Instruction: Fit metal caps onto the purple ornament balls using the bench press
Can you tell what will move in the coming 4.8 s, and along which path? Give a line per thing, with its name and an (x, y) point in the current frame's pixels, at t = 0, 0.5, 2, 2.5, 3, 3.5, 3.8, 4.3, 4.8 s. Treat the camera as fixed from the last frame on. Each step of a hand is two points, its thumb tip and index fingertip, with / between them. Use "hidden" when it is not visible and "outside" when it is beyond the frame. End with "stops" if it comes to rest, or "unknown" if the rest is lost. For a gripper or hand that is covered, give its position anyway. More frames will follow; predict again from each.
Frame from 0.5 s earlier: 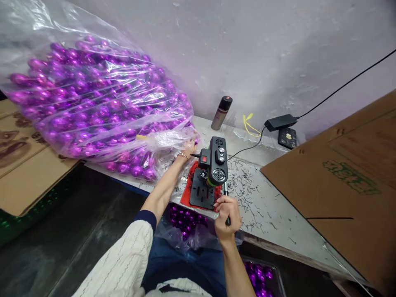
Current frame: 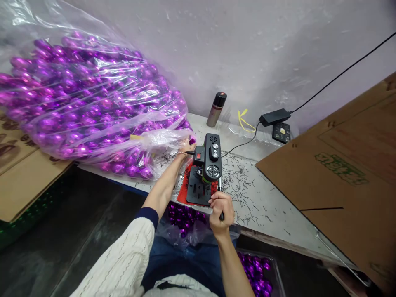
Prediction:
purple ornament ball: (192, 139) hidden (203, 184) (202, 185) (203, 185) (202, 186) (199, 210) hidden hidden
left hand: (197, 139)/(193, 136) (186, 139)/(187, 139) (206, 191)/(199, 177) (206, 192)/(200, 177) (206, 192)/(200, 177) (205, 194)/(199, 179) (198, 222)/(195, 198) (172, 150)/(169, 149) (178, 142)/(174, 143)

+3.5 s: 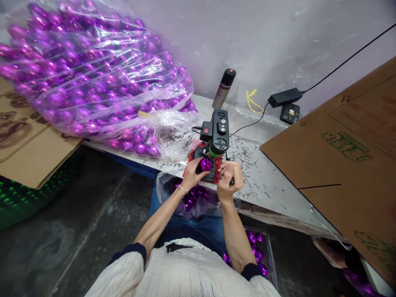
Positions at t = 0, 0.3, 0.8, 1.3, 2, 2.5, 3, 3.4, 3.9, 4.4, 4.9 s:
purple ornament ball: (206, 165) (204, 186) hidden hidden hidden hidden hidden hidden hidden hidden hidden
purple ornament ball: hidden hidden hidden hidden (185, 150) (188, 149) (202, 162) (205, 165) (202, 162) (201, 160) (199, 160)
left hand: (209, 172)/(204, 158) (202, 195)/(200, 175) (177, 131)/(174, 131) (183, 124)/(179, 125) (186, 148)/(186, 144) (185, 146)/(186, 143) (205, 168)/(199, 157) (208, 172)/(204, 159) (205, 168)/(201, 157) stops

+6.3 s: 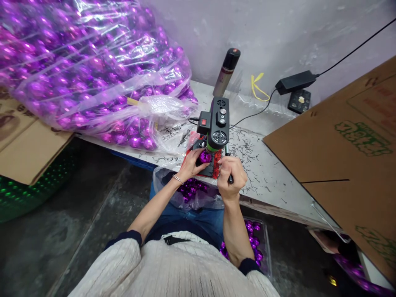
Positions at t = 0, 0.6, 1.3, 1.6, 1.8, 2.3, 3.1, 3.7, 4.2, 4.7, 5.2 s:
black bench press lever: (230, 175) (223, 177) (223, 177) (218, 177) (229, 175) (227, 175) stops
large clear plastic bag of purple balls: (96, 70) (96, 70) (96, 70) (96, 70) (96, 70) (96, 70) (62, 45) (64, 61) (72, 63) stops
left hand: (208, 164)/(205, 148) (208, 165)/(204, 150) (208, 165)/(204, 151) (207, 164)/(204, 150) (208, 163)/(204, 149) (190, 165)/(190, 153) (156, 96)/(144, 65) (167, 127)/(169, 125) (172, 140)/(173, 129) (173, 148)/(181, 134) (180, 141)/(174, 133)
right hand: (224, 164)/(216, 171) (219, 172)/(213, 174) (220, 173)/(213, 175) (217, 173)/(210, 176) (226, 164)/(217, 169) (223, 164)/(215, 172) stops

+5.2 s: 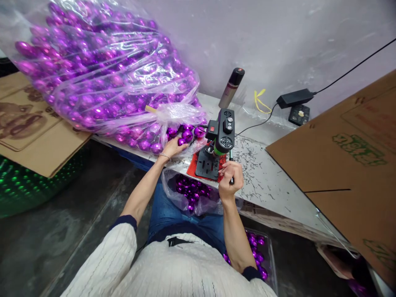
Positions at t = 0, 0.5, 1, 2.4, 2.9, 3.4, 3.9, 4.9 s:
purple ornament ball: (182, 142) (195, 154) (209, 160) (211, 162) (210, 163) hidden hidden hidden
purple ornament ball: (187, 136) (187, 136) (187, 136) (187, 136) (187, 136) (187, 136) (189, 142) (212, 162)
black bench press lever: (232, 177) (241, 171) (241, 172) (228, 178) (241, 173) (232, 176) (234, 176) (239, 173)
left hand: (188, 145)/(182, 138) (197, 153)/(195, 146) (212, 167)/(207, 153) (213, 170)/(210, 156) (212, 171)/(208, 155) (194, 157)/(192, 147) (193, 144)/(186, 137) (212, 169)/(208, 155)
right hand: (229, 168)/(221, 174) (237, 159)/(228, 168) (235, 161)/(227, 169) (226, 175)/(219, 177) (236, 162)/(227, 170) (230, 167)/(221, 174) (231, 166)/(222, 173) (235, 161)/(226, 168)

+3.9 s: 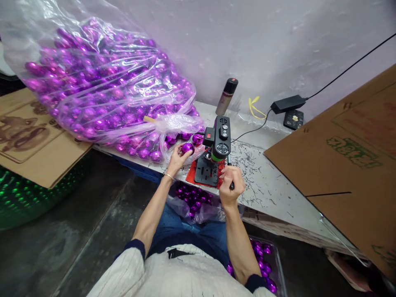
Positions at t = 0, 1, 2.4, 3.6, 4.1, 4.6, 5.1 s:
purple ornament ball: (187, 149) (208, 168) (257, 229) hidden hidden hidden hidden
purple ornament ball: hidden hidden hidden hidden (184, 144) (195, 163) (203, 164)
black bench press lever: (231, 182) (235, 178) hidden (234, 174) stops
left hand: (191, 151)/(185, 144) (211, 175)/(207, 161) (213, 202)/(214, 203) (190, 135)/(190, 136) (185, 140)/(183, 137) (194, 162)/(195, 160) (207, 168)/(201, 160)
right hand: (228, 172)/(220, 179) (231, 167)/(223, 174) (242, 225)/(256, 220) (233, 198)/(248, 192) unknown

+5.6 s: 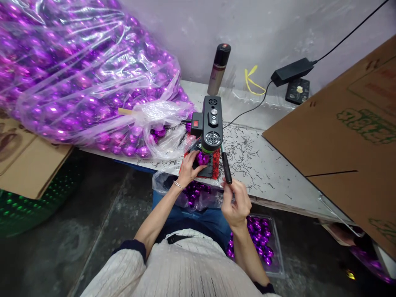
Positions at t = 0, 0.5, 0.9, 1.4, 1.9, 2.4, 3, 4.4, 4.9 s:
purple ornament ball: (189, 127) (189, 127) (189, 127) (189, 127) (189, 127) (189, 127) (179, 136) (200, 159) (203, 159)
black bench press lever: (227, 169) (225, 177) (220, 177) (220, 178) (231, 172) (224, 177) stops
left hand: (206, 166)/(200, 152) (207, 167)/(202, 152) (206, 168)/(202, 153) (206, 166)/(201, 152) (206, 166)/(200, 151) (189, 146)/(187, 137) (185, 132)/(183, 131) (206, 165)/(199, 151) (207, 166)/(202, 151)
right hand: (226, 188)/(225, 178) (216, 169)/(212, 172) (217, 175)/(212, 178) (217, 175)/(212, 177) (225, 161)/(217, 170) (220, 165)/(214, 175) (221, 163)/(215, 174) (221, 161)/(214, 169) (220, 165)/(213, 172)

